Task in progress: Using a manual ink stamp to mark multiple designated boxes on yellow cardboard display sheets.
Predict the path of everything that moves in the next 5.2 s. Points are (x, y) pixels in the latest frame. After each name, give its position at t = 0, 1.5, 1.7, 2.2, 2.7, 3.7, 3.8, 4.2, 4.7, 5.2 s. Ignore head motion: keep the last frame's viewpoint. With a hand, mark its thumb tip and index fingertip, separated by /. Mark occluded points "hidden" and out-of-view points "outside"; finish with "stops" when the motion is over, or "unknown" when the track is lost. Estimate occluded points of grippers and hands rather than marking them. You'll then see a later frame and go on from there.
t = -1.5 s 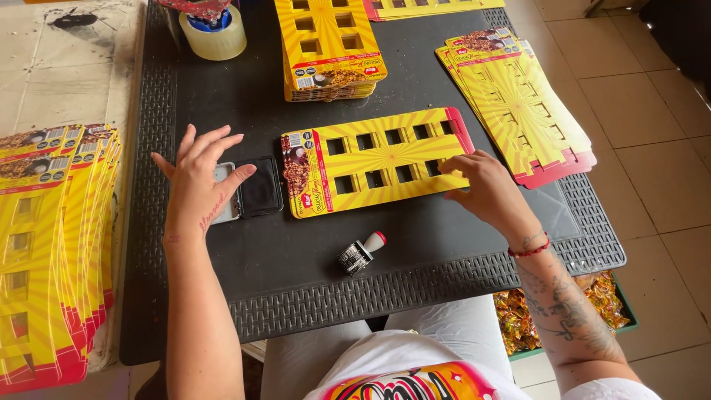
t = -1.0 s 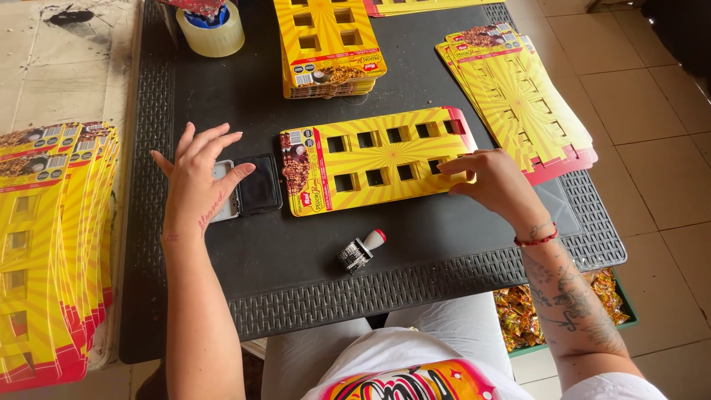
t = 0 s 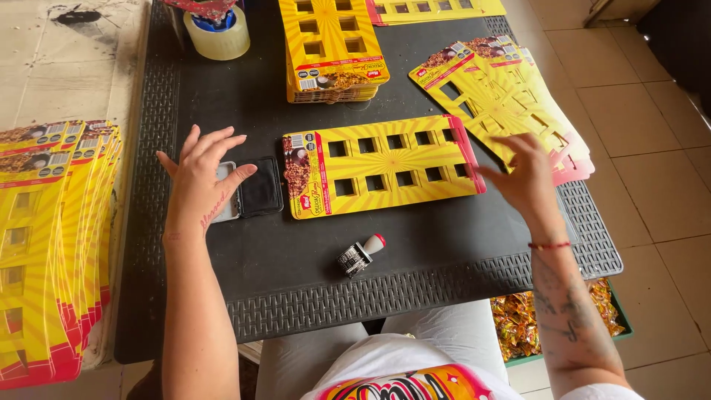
date stamp with red-tipped handle: (361, 256) (267, 178) (232, 186) (257, 183) (328, 116) (316, 124) (316, 124) (316, 125) (314, 123) (340, 102)
left hand: (257, 163)/(244, 140) (258, 237)/(224, 149) (254, 231)/(222, 158) (252, 234)/(220, 157) (255, 228)/(218, 152) (262, 201)/(224, 150) (262, 194)/(227, 147) (262, 205)/(232, 144) (261, 207)/(232, 143) (256, 200)/(226, 140)
right hand: (474, 169)/(491, 137) (253, 169)/(253, 166) (225, 189)/(221, 179) (252, 180)/(245, 178) (312, 109)/(327, 113) (301, 128)/(313, 124) (301, 128)/(312, 124) (301, 129)/(312, 123) (299, 128)/(312, 123) (322, 100)/(337, 97)

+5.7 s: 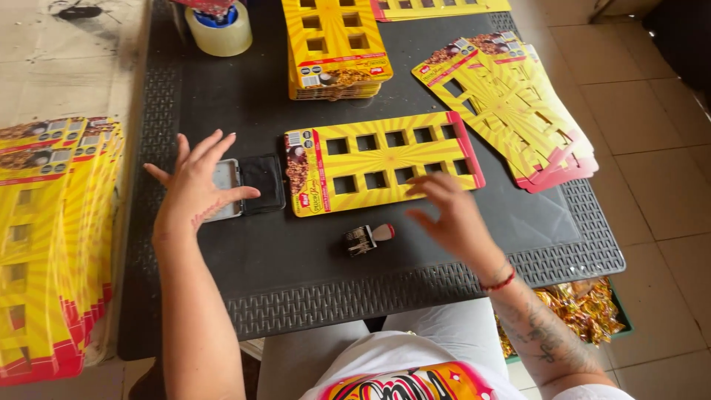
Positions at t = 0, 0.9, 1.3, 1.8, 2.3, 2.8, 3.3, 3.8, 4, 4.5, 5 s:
yellow cardboard display sheet: (386, 162) (392, 158) (392, 155) (382, 164) (382, 165) (382, 163) (509, 70) (492, 105) (495, 106) (511, 109) (525, 115)
right hand: (407, 211)/(408, 199) (458, 202)/(459, 184) (448, 202)/(446, 186) (444, 200)/(442, 186) (445, 198)/(440, 184) (444, 190)/(439, 178) (548, 150)/(551, 135) (505, 161)/(520, 134) (507, 156)/(525, 140) (518, 158)/(530, 163) (506, 147)/(528, 147)

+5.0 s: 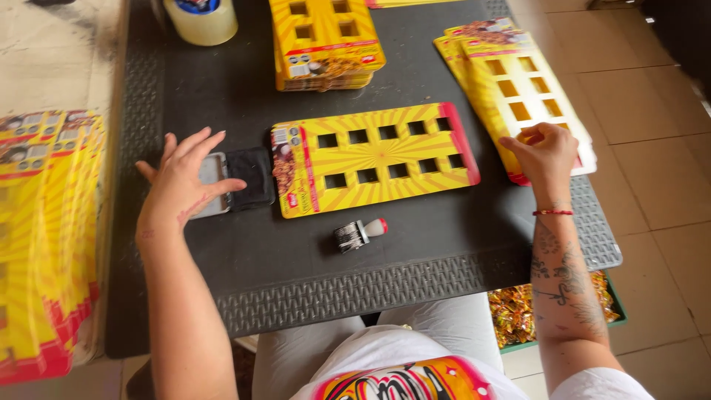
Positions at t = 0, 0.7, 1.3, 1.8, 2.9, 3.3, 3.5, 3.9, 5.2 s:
date stamp with red-tipped handle: (360, 233) (349, 186) (222, 172) (294, 118) (456, 83) (348, 99) (308, 109) (302, 114) (302, 116)
left hand: (248, 184)/(222, 134) (249, 219)/(220, 139) (260, 215)/(228, 147) (275, 217)/(246, 129) (310, 220)/(274, 140) (309, 221)/(291, 143) (311, 225)/(293, 146) stops
right hand: (503, 136)/(525, 135) (337, 194)/(349, 190) (219, 183)/(212, 159) (277, 136)/(289, 108) (445, 69)/(459, 70) (335, 105)/(348, 84) (294, 124)/(301, 101) (291, 128)/(297, 109) (291, 131)/(296, 113)

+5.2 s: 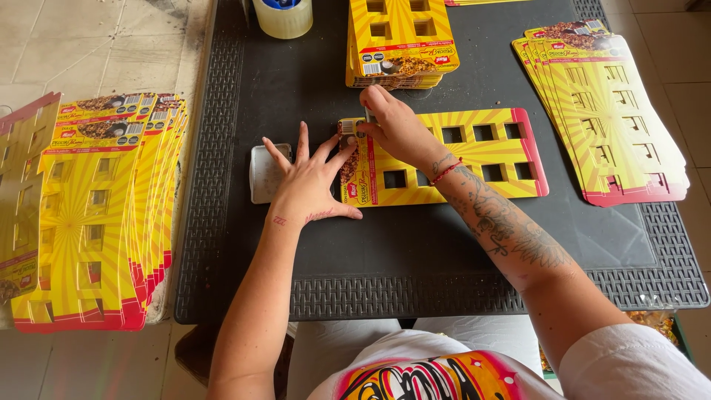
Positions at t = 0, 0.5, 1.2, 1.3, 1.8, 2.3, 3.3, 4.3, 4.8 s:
date stamp with red-tipped handle: (369, 112) (369, 113) (405, 207) (401, 247) (406, 249) (406, 249) (406, 249) (294, 168) (284, 173)
yellow cardboard display sheet: (441, 157) (441, 157) (441, 157) (441, 157) (434, 156) (526, 108) (580, 121) stops
left hand: (366, 221)/(356, 145) (367, 222)/(356, 143) (338, 161)/(317, 104) (336, 159)/(319, 106) (324, 150)/(313, 113) (315, 148)/(309, 115) (299, 143)/(290, 115) (312, 214)/(294, 139) (310, 214)/(293, 139)
right hand: (357, 126)/(365, 109) (358, 127)/(365, 111) (393, 235)/(412, 203) (393, 275)/(409, 245) (488, 202)/(487, 184) (579, 177)/(594, 161) (479, 228)/(484, 197) (300, 176)/(295, 174) (284, 180)/(284, 167)

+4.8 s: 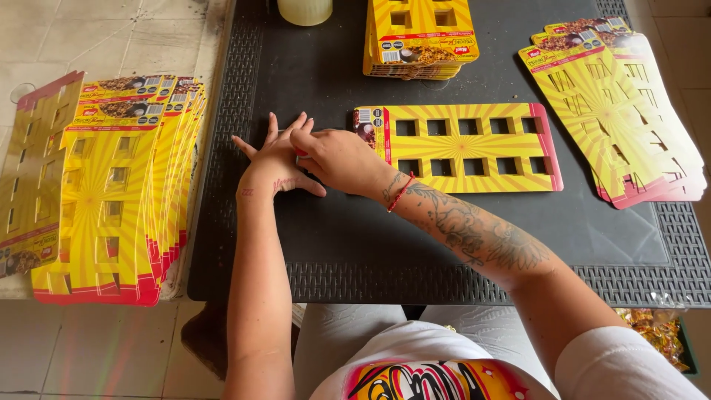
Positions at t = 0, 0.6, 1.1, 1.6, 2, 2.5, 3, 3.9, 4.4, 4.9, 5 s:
date stamp with red-tipped handle: (303, 154) (409, 81) (397, 93) (394, 98) (393, 97) (393, 96) (393, 97) (436, 232) stops
yellow cardboard display sheet: (455, 147) (455, 147) (455, 147) (455, 147) (455, 147) (455, 147) (455, 147) (455, 147) (457, 148) (596, 85) (643, 91)
left hand: (326, 198)/(311, 123) (379, 186)/(358, 107) (396, 179)/(382, 125) (382, 163)/(362, 115) (378, 159)/(360, 114) (375, 156)/(359, 114) (375, 154)/(359, 114) (365, 143)/(352, 103) (354, 136)/(344, 106) (349, 140)/(342, 104) (347, 139)/(341, 105)
right hand: (303, 162)/(303, 149) (408, 70)/(416, 64) (389, 93)/(395, 90) (386, 99)/(392, 93) (385, 98)/(390, 94) (385, 98)/(392, 95) (385, 97)/(392, 94) (442, 225)/(445, 209) (519, 191)/(519, 174) (635, 164)/(652, 149) (626, 160)/(646, 152)

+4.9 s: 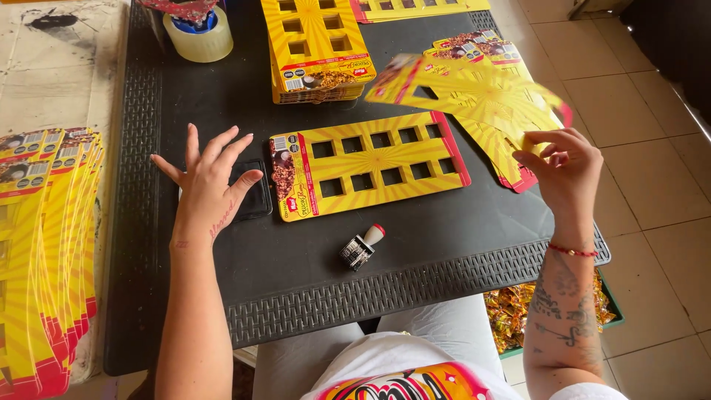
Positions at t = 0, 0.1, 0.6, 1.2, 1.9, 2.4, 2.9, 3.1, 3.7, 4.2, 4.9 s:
date stamp with red-tipped handle: (362, 247) (362, 247) (362, 247) (284, 175) (225, 194) (289, 112) (302, 125) (303, 124) (300, 122) stops
yellow cardboard display sheet: (472, 91) (510, 92) (482, 118) stops
left hand: (261, 171)/(249, 136) (259, 170)/(248, 137) (246, 152)/(221, 133) (188, 150)/(185, 153) (188, 162)/(195, 160) stops
right hand: (516, 154)/(524, 140) (511, 152)/(523, 143) (393, 232)/(379, 207) (268, 181)/(277, 182) (221, 191)/(215, 186) (284, 103)/(289, 108) (294, 121)/(300, 123) (294, 122)/(300, 123) (300, 119)/(302, 118) stops

